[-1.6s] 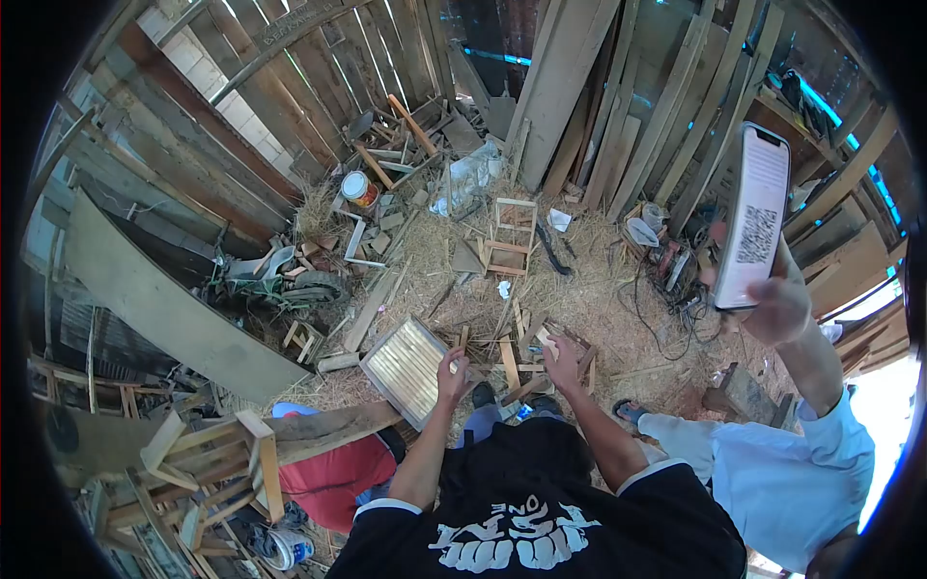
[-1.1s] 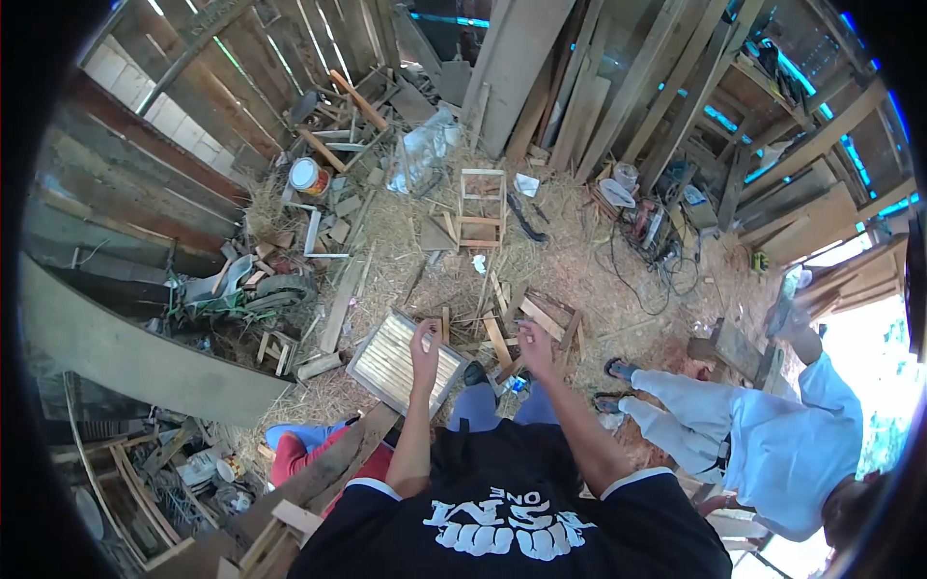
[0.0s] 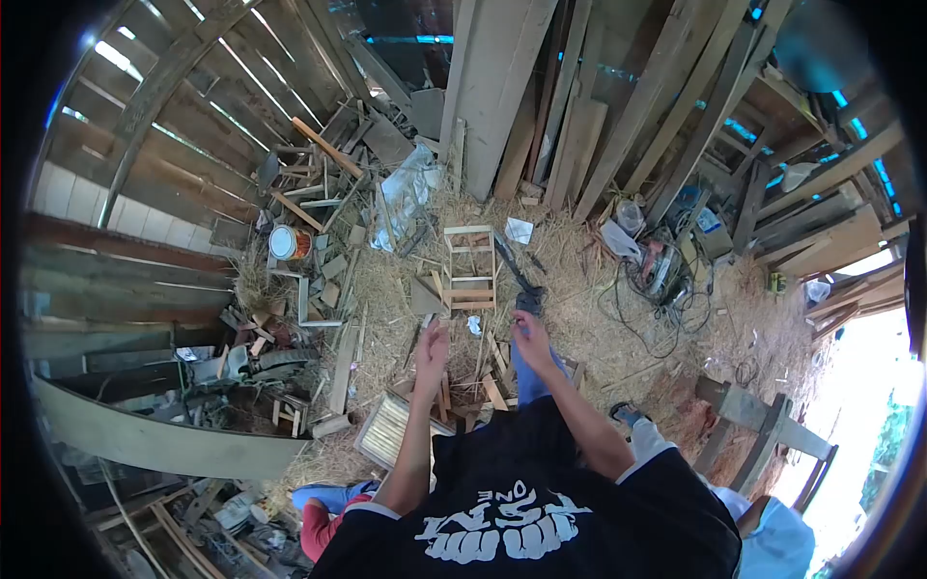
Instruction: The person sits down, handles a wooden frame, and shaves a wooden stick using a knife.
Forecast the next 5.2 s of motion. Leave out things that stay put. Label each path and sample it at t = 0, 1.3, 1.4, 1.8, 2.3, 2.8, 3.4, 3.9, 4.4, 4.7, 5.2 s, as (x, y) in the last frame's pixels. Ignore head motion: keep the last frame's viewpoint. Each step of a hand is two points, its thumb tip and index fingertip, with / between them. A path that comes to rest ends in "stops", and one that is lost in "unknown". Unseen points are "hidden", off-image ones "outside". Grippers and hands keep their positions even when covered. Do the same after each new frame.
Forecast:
small wooden frame: (469, 268) (469, 268) (469, 268) (469, 268) (469, 268) (469, 268) (469, 268) (471, 266) (470, 288) (470, 293) (467, 304)
steel-bladed knife: hidden hidden hidden (499, 244) (499, 244) (499, 244) (499, 244) (522, 264) (506, 301) (498, 318) (491, 312)
left hand: (444, 340)/(435, 322) (377, 280)/(374, 281) (372, 285)/(368, 286) (390, 296)/(390, 289) (441, 295)/(442, 286) (494, 281)/(491, 259) (494, 287)/(496, 269) (493, 286)/(492, 274) (476, 324)/(474, 315) (466, 334)/(470, 321) (445, 336)/(447, 323)
right hand: (513, 332)/(514, 317) (429, 312)/(437, 304) (430, 313)/(438, 306) (445, 306)/(452, 298) (479, 297)/(483, 289) (509, 264)/(513, 259) (507, 259)/(512, 254) (517, 278)/(513, 284) (501, 321)/(499, 320) (496, 330)/(500, 331) (488, 334)/(493, 328)

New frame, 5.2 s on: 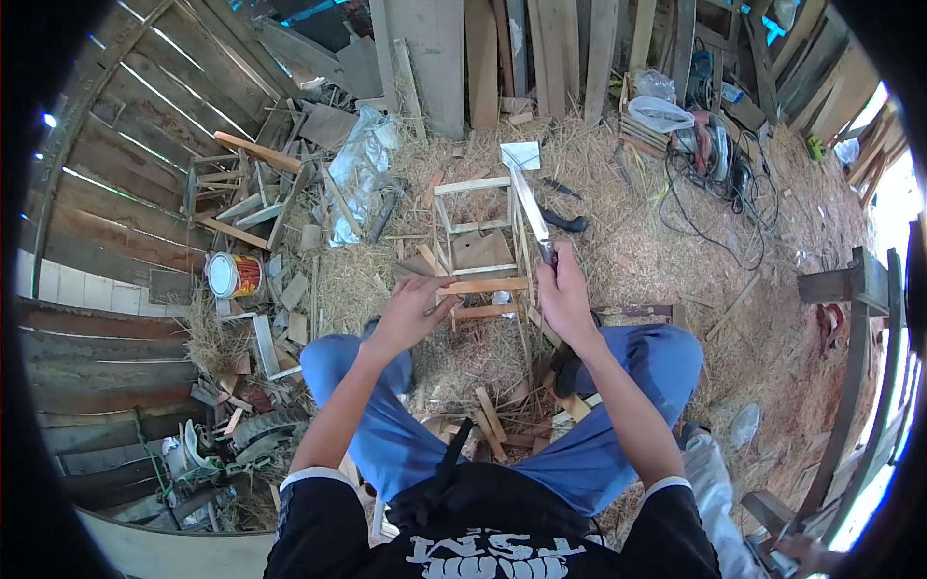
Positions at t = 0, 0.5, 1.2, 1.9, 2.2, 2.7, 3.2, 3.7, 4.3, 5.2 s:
small wooden frame: (481, 246) (481, 242) (466, 232) (448, 208) (451, 234) (456, 247) (455, 248) (447, 250) stops
steel-bladed knife: (533, 214) (536, 262) (515, 260) (498, 264) (495, 276) (505, 284) (535, 273) (543, 270) (534, 278) (450, 254)
long thin wooden stick: hidden hidden hidden hidden hidden hidden hidden hidden (533, 317) (456, 354)
left hand: (455, 305)/(451, 280) (440, 293)/(424, 276) (420, 289)/(420, 281) (394, 280)/(390, 267) (398, 289)/(396, 277) (419, 303)/(402, 276) (447, 290)/(442, 267) (470, 291)/(470, 270) (469, 292)/(469, 273) (463, 342)/(474, 318)
right hand: (542, 266)/(547, 253) (532, 271)/(545, 275) (509, 270)/(519, 258) (492, 270)/(501, 260) (488, 283)/(499, 270) (498, 287)/(506, 282) (528, 276)/(530, 276) (537, 276)/(552, 265) (529, 285)/(534, 286) (434, 281)/(444, 265)

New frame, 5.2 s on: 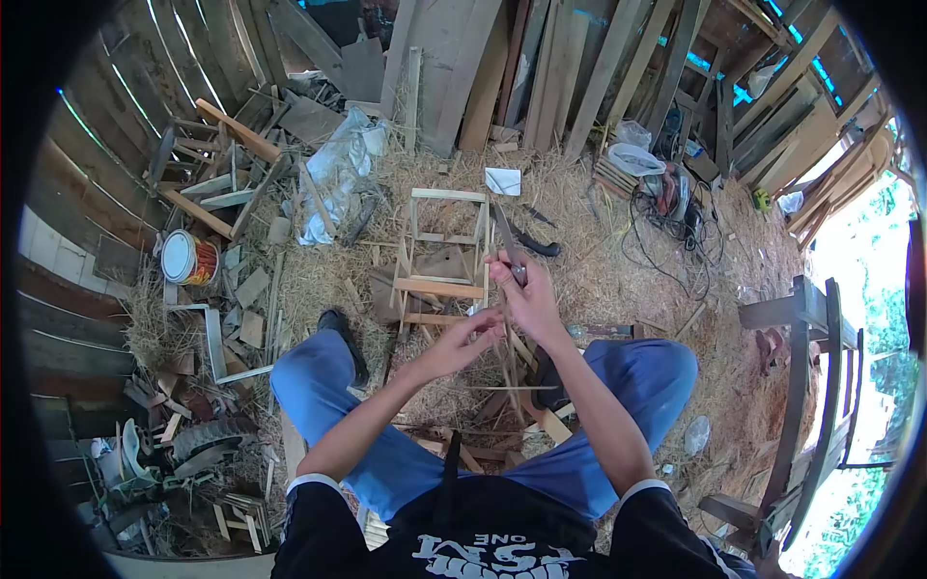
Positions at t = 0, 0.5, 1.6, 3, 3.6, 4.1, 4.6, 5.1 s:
steel-bladed knife: (508, 243) (541, 274) (597, 266) (547, 272) (580, 270) (532, 287) stops
long thin wooden stick: (504, 340) (494, 311) (571, 237) (555, 226) (602, 236) (525, 182) (557, 196) (558, 179)
left hand: (498, 333)/(505, 312) (491, 310)/(490, 292) (530, 378)/(529, 356) (506, 383)/(497, 350) (502, 350)/(486, 325) (512, 347)/(494, 326) (522, 348)/(502, 329) (528, 347)/(506, 331)
right hand: (494, 266)/(493, 255) (524, 307)/(515, 297) (566, 283)/(550, 279) (529, 296)/(526, 304) (555, 285)/(548, 302) (517, 317)/(517, 317) (529, 317)/(530, 320) (522, 316)/(523, 322)

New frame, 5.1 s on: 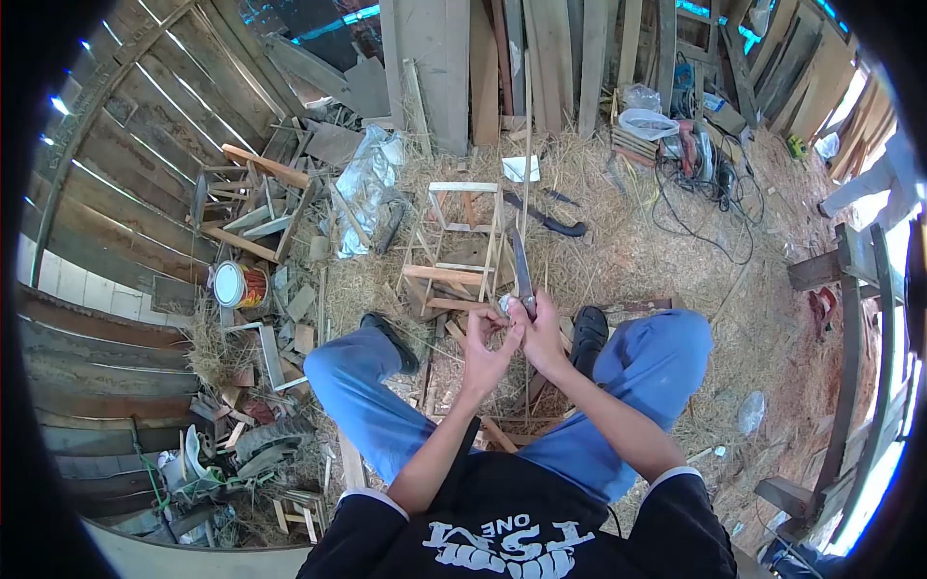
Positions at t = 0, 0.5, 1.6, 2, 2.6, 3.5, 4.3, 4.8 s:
steel-bladed knife: (521, 272) (508, 284) (525, 282) (526, 279) (621, 248) (552, 288) (491, 343) (501, 265)
long thin wooden stick: (527, 159) (491, 220) (520, 196) (536, 191) (490, 258) (532, 182) (368, 203) (509, 196)
left hand: (519, 329)/(498, 316) (516, 340)/(499, 325) (515, 335)/(511, 314) (517, 337)/(511, 314) (463, 334)/(465, 318) (504, 331)/(511, 310) (454, 360)/(465, 344) (470, 354)/(485, 353)
right hand: (513, 299)/(518, 305) (508, 309)/(513, 312) (524, 307)/(531, 311) (529, 309)/(533, 308) (598, 273)/(596, 273) (547, 313)/(531, 310) (490, 368)/(489, 358) (492, 296)/(493, 284)

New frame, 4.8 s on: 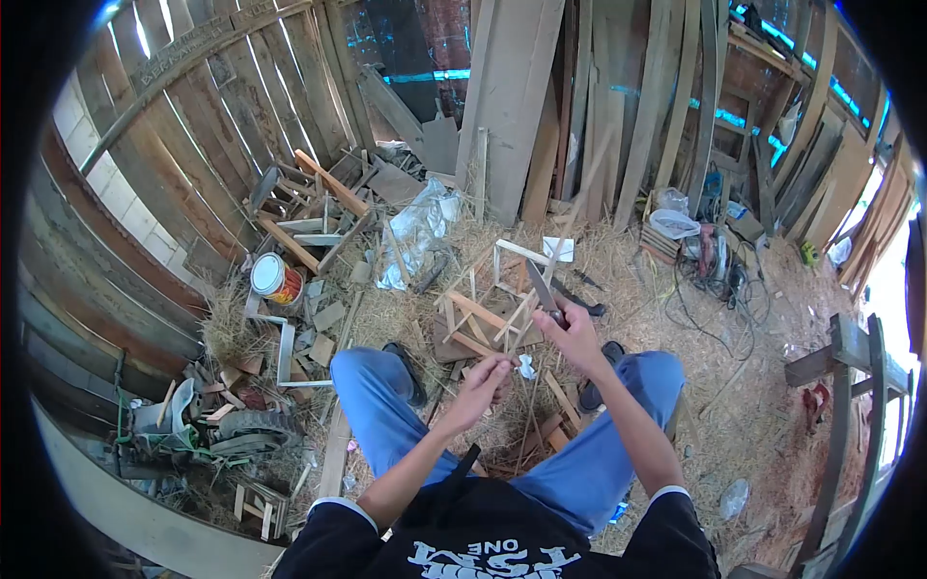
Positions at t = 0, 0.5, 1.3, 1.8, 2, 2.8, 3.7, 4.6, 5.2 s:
steel-bladed knife: (546, 295) (565, 323) (573, 294) (557, 290) (544, 285) (547, 272) (645, 253) (533, 267) (540, 265)
long thin wooden stick: (562, 246) (591, 276) (615, 243) (615, 245) (600, 238) (598, 216) (582, 233) (574, 226) (580, 224)
left hand: (505, 363)/(516, 366) (530, 345)/(537, 346) (555, 296)/(560, 307) (555, 302)/(554, 314) (542, 299)/(539, 315) (535, 281)/(534, 297) (524, 286)/(520, 303) (531, 279)/(536, 288) (539, 282)/(545, 286)
right hand: (535, 315)/(536, 311) (562, 327)/(563, 333) (565, 297)/(575, 296) (565, 301)/(578, 293) (553, 294)/(568, 285) (553, 283)/(571, 273) (647, 263)/(659, 265) (550, 281)/(557, 272) (557, 279)/(564, 270)

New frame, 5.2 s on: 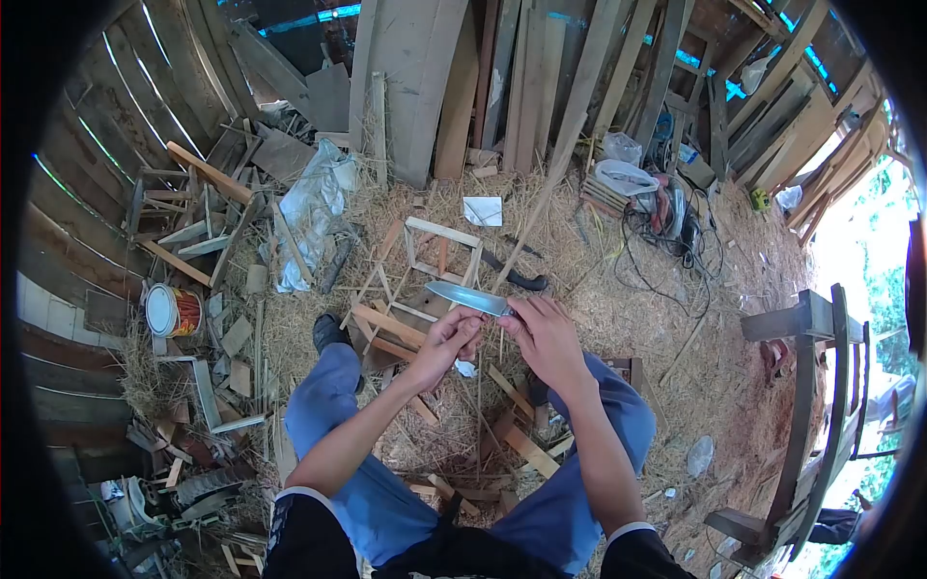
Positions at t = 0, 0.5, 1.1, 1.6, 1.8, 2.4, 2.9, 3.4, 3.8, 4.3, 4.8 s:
steel-bladed knife: (477, 301) (478, 309) (492, 312) (508, 310) (510, 313) (498, 300) (476, 304) (465, 303) (481, 325) (529, 321) (535, 294)
long thin wooden stick: (530, 224) (538, 228) (552, 243) (555, 241) (555, 244) (533, 247) (530, 228) (518, 239) (548, 251) (558, 255) (503, 236)
left hand: (476, 321)/(485, 322) (476, 324)/(484, 335) (477, 336)/(483, 346) (476, 337)/(479, 349) (477, 338)/(480, 350) (476, 332)/(474, 352) (474, 322)/(474, 348) (468, 324)/(466, 349) (472, 335)/(466, 364) (476, 336)/(465, 366) (458, 330)/(458, 355)
right hand: (504, 324)/(512, 303) (509, 327)/(513, 305) (523, 328)/(529, 304) (536, 327)/(546, 303) (539, 330)/(549, 306) (530, 325)/(537, 315) (504, 323)/(516, 307) (491, 330)/(501, 312) (510, 343)/(523, 321) (558, 335)/(572, 321) (561, 321)/(574, 307)

